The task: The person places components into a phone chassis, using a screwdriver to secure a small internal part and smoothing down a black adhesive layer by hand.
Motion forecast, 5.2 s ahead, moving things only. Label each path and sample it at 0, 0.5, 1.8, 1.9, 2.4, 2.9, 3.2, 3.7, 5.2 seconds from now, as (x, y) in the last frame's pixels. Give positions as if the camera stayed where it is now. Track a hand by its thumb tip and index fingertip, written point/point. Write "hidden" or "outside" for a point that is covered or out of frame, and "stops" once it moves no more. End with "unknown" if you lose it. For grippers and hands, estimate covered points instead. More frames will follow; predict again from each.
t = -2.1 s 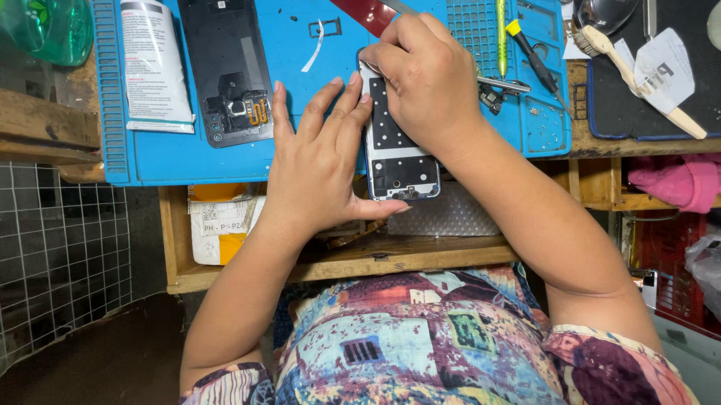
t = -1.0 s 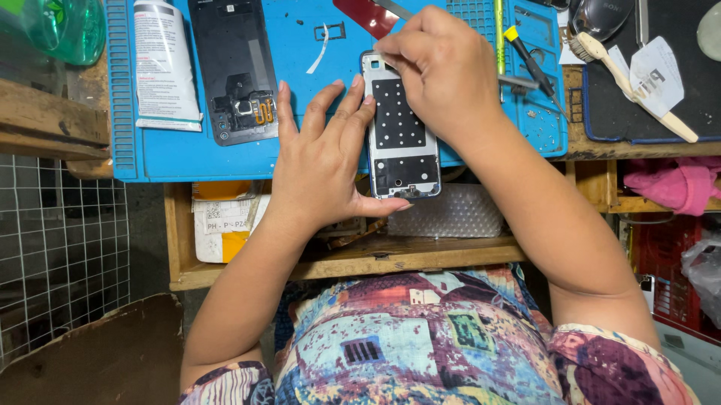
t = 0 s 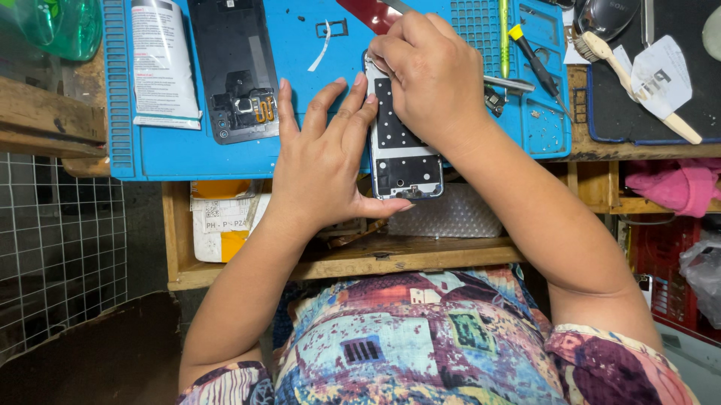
metal utility knife: (496, 81) (493, 88) (496, 87) (498, 91) (495, 85) (492, 87) (493, 85) (495, 90) (501, 129)
left hand: (413, 205)/(364, 101) (413, 206)/(364, 100) (412, 206)/(361, 101) (411, 207)/(360, 102) (410, 203)/(364, 110) (412, 203)/(363, 112) (412, 204)/(366, 113) (410, 203)/(364, 109) (410, 205)/(348, 78)
right hand: (391, 62)/(378, 55) (393, 55)/(383, 53) (388, 78)/(377, 65) (388, 82)/(375, 68) (391, 54)/(376, 48) (394, 58)/(378, 54) (391, 60)/(380, 55) (387, 74)/(376, 63) (393, 116)/(375, 99)

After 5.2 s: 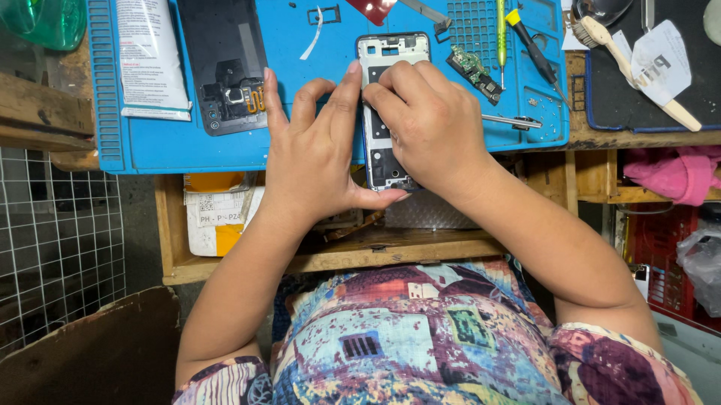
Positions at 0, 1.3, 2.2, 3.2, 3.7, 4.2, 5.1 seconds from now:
metal utility knife: (498, 119) (521, 94) (495, 71) (507, 54) (500, 55) stops
left hand: (407, 198)/(342, 70) (406, 195)/(355, 82) (408, 193)/(353, 91) stops
right hand: (388, 108)/(369, 91) (397, 71)/(391, 59) (379, 42)/(375, 41) (381, 32)/(379, 25) (373, 37)/(374, 29) (373, 47)/(373, 39) (370, 50)/(369, 41)

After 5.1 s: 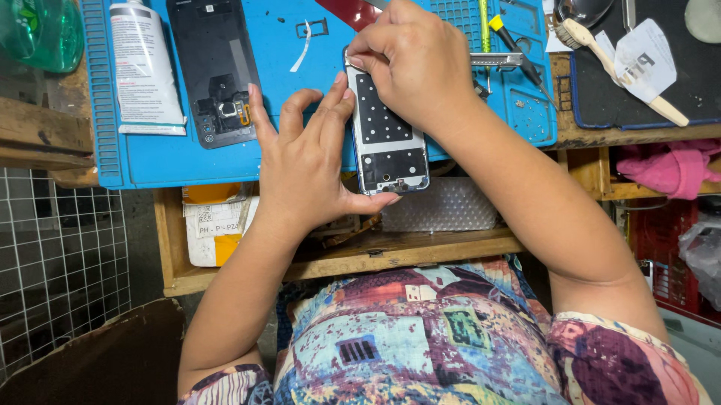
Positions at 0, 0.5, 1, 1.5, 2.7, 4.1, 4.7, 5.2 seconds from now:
right hand: (358, 58)/(356, 50) (359, 75)/(358, 67) (349, 49)/(354, 43) (353, 50)/(354, 40) (345, 46)/(353, 41) (350, 50)/(360, 45) (349, 61)/(359, 55) (354, 67)/(360, 61)

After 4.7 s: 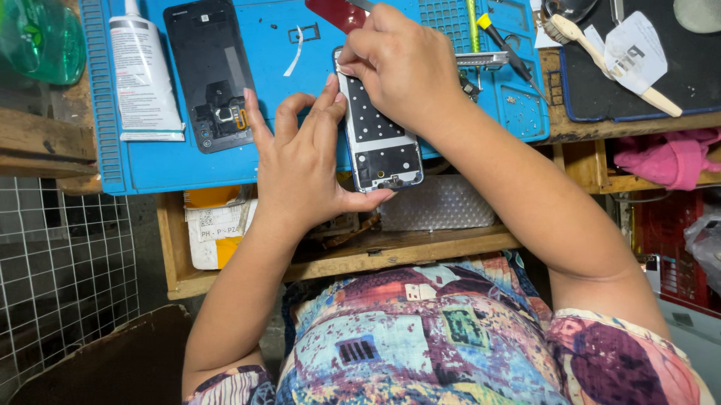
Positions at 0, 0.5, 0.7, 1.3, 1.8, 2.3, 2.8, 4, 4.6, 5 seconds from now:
metal utility knife: (469, 60) (469, 62) (467, 56) (467, 71) (473, 86) (474, 93) (477, 99) (475, 114) (478, 125) (476, 126)
left hand: (392, 194)/(333, 108) (391, 194)/(333, 104) (391, 192)/(333, 106) (391, 194)/(305, 68) (392, 195)/(314, 73) (391, 195)/(320, 79) (392, 192)/(330, 86) stops
right hand: (343, 67)/(351, 61) (348, 72)/(353, 66) (347, 57)/(348, 54) (343, 77)/(348, 72) (351, 105)/(353, 99) (354, 111)/(354, 107) (353, 109)/(352, 106) (352, 124)/(353, 121) (357, 139)/(354, 138) (355, 135)/(353, 130)

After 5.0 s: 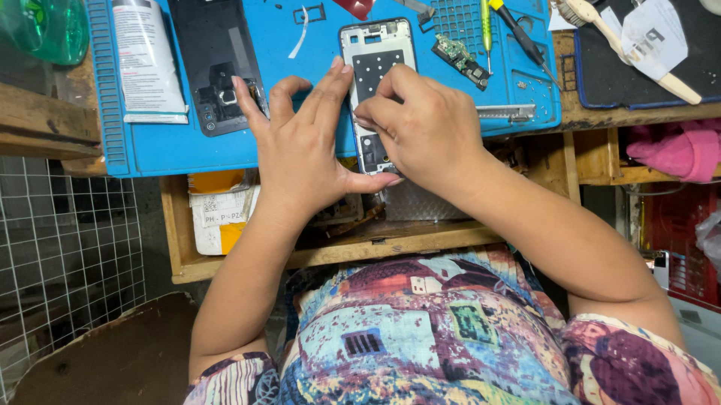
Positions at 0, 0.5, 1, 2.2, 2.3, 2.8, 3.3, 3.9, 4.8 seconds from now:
metal utility knife: (492, 111) (498, 128) (496, 129) (498, 136) (498, 139) (497, 133) (498, 133) (496, 125) (483, 104)
right hand: (367, 120)/(365, 115) (372, 147)/(370, 141) (374, 148)/(370, 143) (378, 170)/(369, 158) (378, 174)/(368, 165) (378, 172)/(368, 158) (377, 168)/(370, 153) (378, 167)/(366, 154) (380, 170)/(365, 165)

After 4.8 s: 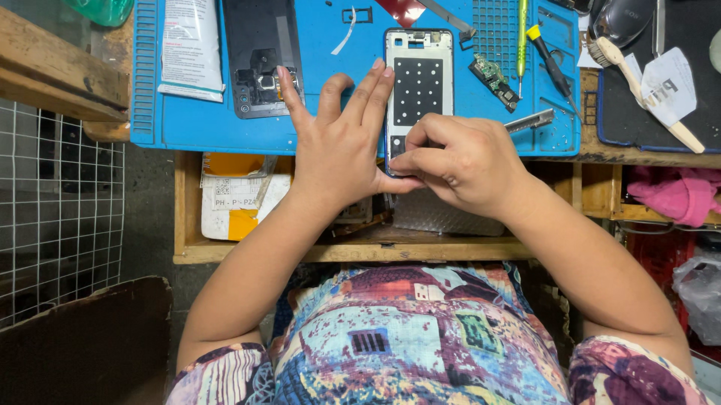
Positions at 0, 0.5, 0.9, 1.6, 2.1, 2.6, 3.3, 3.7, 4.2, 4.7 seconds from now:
phone chassis with black dotted layer: (419, 101) (418, 100) (419, 101) (418, 101) (418, 100) (421, 101) (422, 97) (415, 92) (402, 97) (402, 94)
metal utility knife: (519, 125) (517, 120) (515, 121) (497, 86) (506, 104) (493, 69) (607, 95) (565, 94) (619, 113) (671, 168)
left hand: (421, 186)/(382, 69) (420, 185)/(381, 71) (420, 186)/(381, 68) (428, 186)/(380, 72) (423, 185)/(382, 71) (427, 188)/(380, 73) (424, 184)/(382, 66) (414, 178)/(382, 63) (420, 186)/(366, 60) (381, 153)/(369, 50)
right hand: (409, 175)/(398, 168) (401, 171)/(394, 165) (404, 171)/(395, 166) (412, 176)/(402, 167) (402, 180)/(396, 165) (415, 172)/(403, 172) (463, 160)/(456, 121) (458, 160)/(439, 153) (457, 144)/(460, 108) (538, 108)/(549, 111)

